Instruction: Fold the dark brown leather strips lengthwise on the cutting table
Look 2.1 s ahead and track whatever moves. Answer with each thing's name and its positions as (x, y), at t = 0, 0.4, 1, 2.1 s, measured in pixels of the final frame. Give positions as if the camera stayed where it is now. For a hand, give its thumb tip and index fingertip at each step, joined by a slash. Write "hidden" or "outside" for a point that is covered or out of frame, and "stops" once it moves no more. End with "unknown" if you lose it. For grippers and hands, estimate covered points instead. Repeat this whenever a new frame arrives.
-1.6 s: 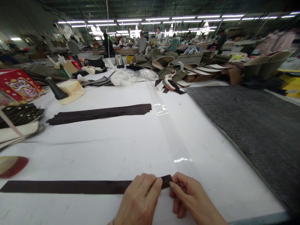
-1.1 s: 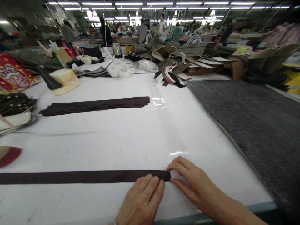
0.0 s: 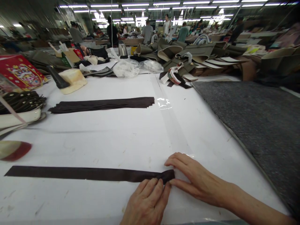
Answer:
dark brown leather strip: (91, 174) (90, 174) (100, 175) (107, 175)
left hand: (163, 198)/(170, 185) (150, 188)/(157, 175) (150, 187)/(160, 174) (158, 188)/(167, 172)
right hand: (173, 177)/(168, 170) (165, 172)/(164, 177) (173, 178)/(169, 178) (180, 181)/(173, 176)

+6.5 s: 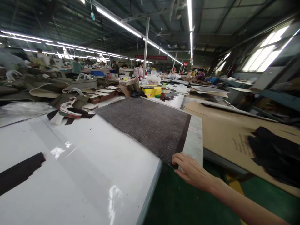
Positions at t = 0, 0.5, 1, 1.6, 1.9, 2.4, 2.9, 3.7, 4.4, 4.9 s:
dark brown leather strip: (184, 133) (187, 134) (188, 134) (188, 133) (197, 128) (260, 101) (228, 132) outside hidden hidden
right hand: (177, 169)/(176, 168) (182, 163)/(182, 166) (181, 160)/(182, 162) (197, 141)/(195, 145) (247, 123)/(241, 123) outside unknown

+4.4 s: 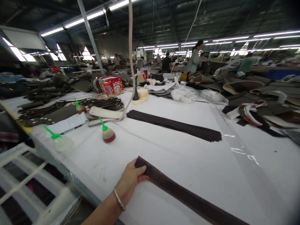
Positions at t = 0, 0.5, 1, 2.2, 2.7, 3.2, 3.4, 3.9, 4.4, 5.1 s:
dark brown leather strip: (190, 199) (196, 195) (176, 184) (174, 181) (174, 180) (173, 179) (173, 179) (173, 179) (180, 181) (193, 187)
left hand: (150, 167)/(148, 162) (139, 168)/(137, 160) (131, 177)/(138, 170) (129, 177)/(135, 168) (128, 177)/(135, 168) (127, 177)/(133, 169) (126, 177)/(132, 168) (126, 178)/(132, 168) (131, 168)/(137, 166) (130, 172)/(141, 166)

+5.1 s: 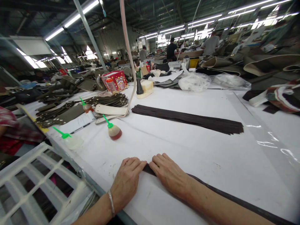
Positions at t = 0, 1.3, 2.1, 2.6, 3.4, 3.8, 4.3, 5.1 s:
dark brown leather strip: (211, 188) (219, 192) (246, 200) (272, 218) (265, 220) (270, 219) (265, 218) (262, 215)
left hand: (138, 170)/(149, 163) (139, 171)/(154, 164) (140, 173)/(161, 169) (145, 174)/(161, 172) (186, 199)/(204, 194) (189, 202)/(205, 193) (195, 209)/(210, 197) (176, 187)/(189, 179)
right hand: (154, 167)/(153, 171) (170, 177)/(165, 176) (197, 188)/(188, 186) (225, 199)/(211, 195) (229, 192)/(221, 195) (219, 199)/(216, 194) (215, 183)/(220, 193) (223, 196)/(216, 194)

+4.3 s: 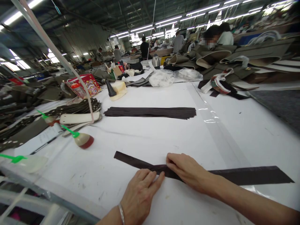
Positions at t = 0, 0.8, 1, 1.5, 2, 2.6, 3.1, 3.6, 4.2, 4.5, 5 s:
dark brown leather strip: (197, 176) (196, 174) (198, 175) (185, 176) (185, 175) (184, 171) (176, 167) (174, 168) (172, 167) (172, 167) (180, 174)
left hand: (154, 188)/(165, 174) (139, 175)/(149, 165) (136, 177)/(146, 167) (127, 159)/(137, 152) (133, 167)/(144, 159) (135, 168)/(148, 161) (137, 168)/(148, 162) (142, 163)/(154, 161) (146, 167)/(160, 164) (153, 164)/(163, 166) (170, 167)/(179, 166)
right hand: (169, 161)/(172, 168) (175, 170)/(170, 170) (175, 172)/(171, 173) (163, 166)/(159, 169) (170, 169)/(162, 169) (175, 168)/(165, 166) (180, 169)/(170, 164) (190, 170)/(181, 168) (204, 171)/(195, 170) (210, 171)/(205, 175) (212, 184)/(201, 175)

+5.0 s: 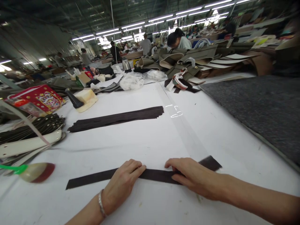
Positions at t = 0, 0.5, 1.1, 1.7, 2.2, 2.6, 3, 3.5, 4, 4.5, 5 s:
dark brown leather strip: (149, 174) (149, 177) (154, 178) (152, 177) (151, 177) (147, 177) (145, 181) (146, 182) (145, 183) (143, 183) (135, 182)
left hand: (139, 171)/(148, 167) (138, 181)/(150, 172) (139, 183)/(153, 173) (144, 184)/(162, 172) (144, 186)/(170, 175) (146, 185)/(171, 176) (159, 186)/(174, 178) (160, 187)/(186, 179) (162, 187)/(189, 179) (162, 188)/(189, 179) (164, 190)/(189, 182)
right hand: (175, 174)/(166, 169) (170, 182)/(163, 178) (169, 177)/(165, 180) (178, 182)/(172, 182) (188, 184)/(181, 182) (200, 187)/(194, 187) (217, 192)/(209, 191) (232, 195)/(222, 195) (238, 195)/(230, 197) (261, 206)/(239, 196) (238, 209)/(209, 188)

